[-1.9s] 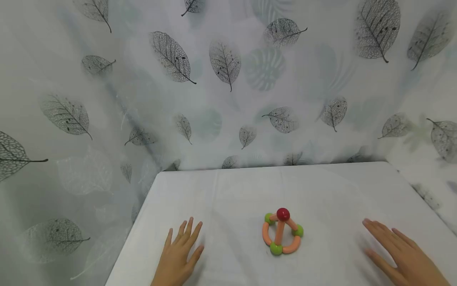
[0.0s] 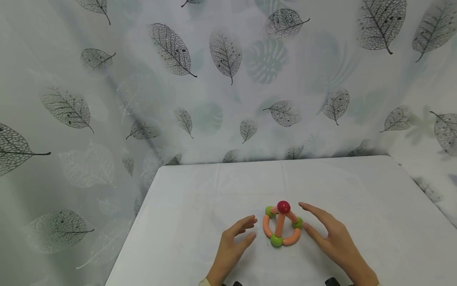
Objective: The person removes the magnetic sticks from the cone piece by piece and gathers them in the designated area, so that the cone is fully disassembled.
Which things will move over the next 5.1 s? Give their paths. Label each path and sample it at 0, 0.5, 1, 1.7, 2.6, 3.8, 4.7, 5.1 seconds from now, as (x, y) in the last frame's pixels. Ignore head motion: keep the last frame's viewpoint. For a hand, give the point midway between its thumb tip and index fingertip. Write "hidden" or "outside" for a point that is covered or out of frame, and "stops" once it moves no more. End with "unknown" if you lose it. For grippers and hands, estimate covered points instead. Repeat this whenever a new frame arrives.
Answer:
red ball: (283, 207) (283, 207) (284, 207) (284, 208) (286, 209) (290, 212) (300, 205) (303, 203)
left hand: (258, 224) (270, 223) (281, 224) (285, 227) (284, 227) (284, 227) (284, 229) (283, 233)
right hand: (302, 215) (291, 211) (284, 209) (284, 210) (287, 210) (290, 213) (299, 206) (303, 203)

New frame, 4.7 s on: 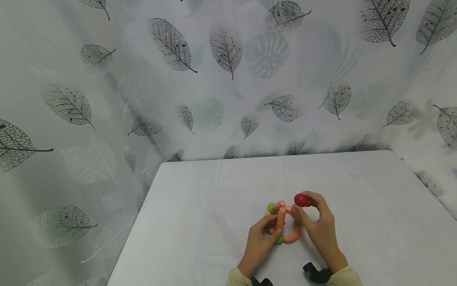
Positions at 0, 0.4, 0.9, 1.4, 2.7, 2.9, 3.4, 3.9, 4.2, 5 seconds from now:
red ball: (301, 200) (304, 198) (307, 200) (306, 202) (304, 206) (302, 209) (307, 211) stops
straight orange magnetic stick: (293, 212) (293, 214) (293, 214) (293, 214) (286, 207) stops
straight orange magnetic stick: (279, 205) (279, 206) (279, 206) (279, 206) (271, 201) stops
green ball: (299, 222) (301, 223) (300, 223) (300, 222) (293, 213) (292, 213) (291, 213) (293, 211) stops
ring of curved orange sticks and green balls: (283, 223) (284, 224) (283, 224) (283, 224) (277, 218) stops
left hand: (285, 224) (284, 228) (282, 231) (282, 235) (278, 231) stops
right hand: (301, 201) (304, 199) (308, 201) (309, 203) (307, 206) (307, 207) (296, 212) (287, 218) (282, 222) (281, 227)

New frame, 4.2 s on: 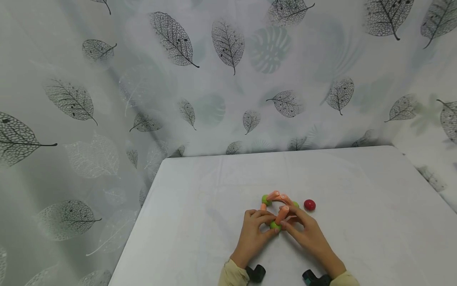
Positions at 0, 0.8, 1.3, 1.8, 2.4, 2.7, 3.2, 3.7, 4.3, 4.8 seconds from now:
straight orange magnetic stick: (282, 215) (282, 218) (285, 214) (300, 205) (319, 200) (323, 199) (324, 205) stops
straight orange magnetic stick: (287, 200) (287, 200) (287, 200) (285, 202) (281, 203) (281, 203) (281, 205) (278, 206) stops
green ball: (296, 205) (296, 205) (295, 204) (292, 209) (291, 212) (290, 213) (289, 217) (286, 219) stops
left hand: (281, 226) (280, 224) (282, 224) (276, 223) (270, 221) (273, 223) (268, 220) (264, 219) (262, 216) (271, 220)
right hand: (284, 217) (283, 222) (286, 217) (301, 205) (321, 198) (326, 199) (325, 204) (324, 208) (325, 208) (322, 203)

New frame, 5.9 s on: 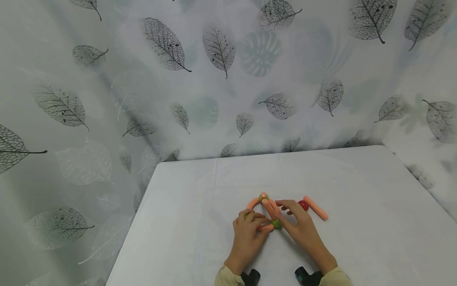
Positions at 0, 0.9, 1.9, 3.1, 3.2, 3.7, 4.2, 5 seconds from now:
straight orange magnetic stick: (271, 210) (271, 209) (271, 214) (280, 203) (282, 203) (285, 204) (287, 208) (283, 207)
green ball: (277, 224) (279, 221) (279, 221) (272, 226) (272, 226) (270, 225) (268, 225) (265, 233)
left hand: (273, 225) (273, 226) (272, 226) (262, 224) (260, 222) (253, 221) (248, 215) (246, 215)
right hand: (279, 210) (276, 216) (276, 218) (286, 211) (288, 211) (295, 213) (296, 214) (288, 211)

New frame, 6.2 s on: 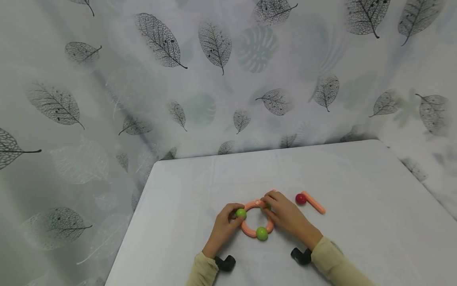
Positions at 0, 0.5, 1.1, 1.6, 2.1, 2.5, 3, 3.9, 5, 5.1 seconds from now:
straight orange magnetic stick: (261, 204) (261, 201) (263, 201) (272, 189) (298, 178) (311, 179) (313, 181) stops
green ball: (262, 234) (262, 234) (261, 235) (261, 235) (261, 235) (261, 235) (261, 234) (261, 235) (271, 230) (271, 230)
left hand: (245, 213) (246, 212) (246, 212) (246, 212) (245, 213) (246, 212) (247, 213) (257, 234) (265, 236) (266, 236)
right hand: (265, 208) (265, 208) (266, 206) (280, 196) (307, 186) (321, 187) (323, 188) (316, 194) (274, 224) (273, 225)

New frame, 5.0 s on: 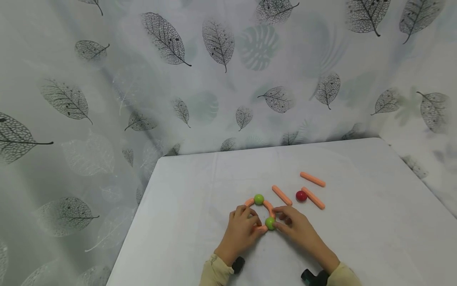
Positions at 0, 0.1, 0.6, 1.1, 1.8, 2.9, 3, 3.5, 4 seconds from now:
green ball: (271, 224) (271, 224) (271, 223) (272, 224) (273, 226) (285, 211) (285, 212) (285, 211) hidden
ring of curved orange sticks and green balls: (257, 214) (257, 214) (257, 214) (256, 214) (256, 213) (248, 211) stops
left hand: (265, 230) (266, 230) (267, 230) (267, 230) (267, 230) (258, 225) (256, 225) (249, 225) (246, 223)
right hand: (274, 218) (273, 219) (268, 226) (269, 226) (271, 227) (285, 213) (285, 213) (285, 211) (276, 215)

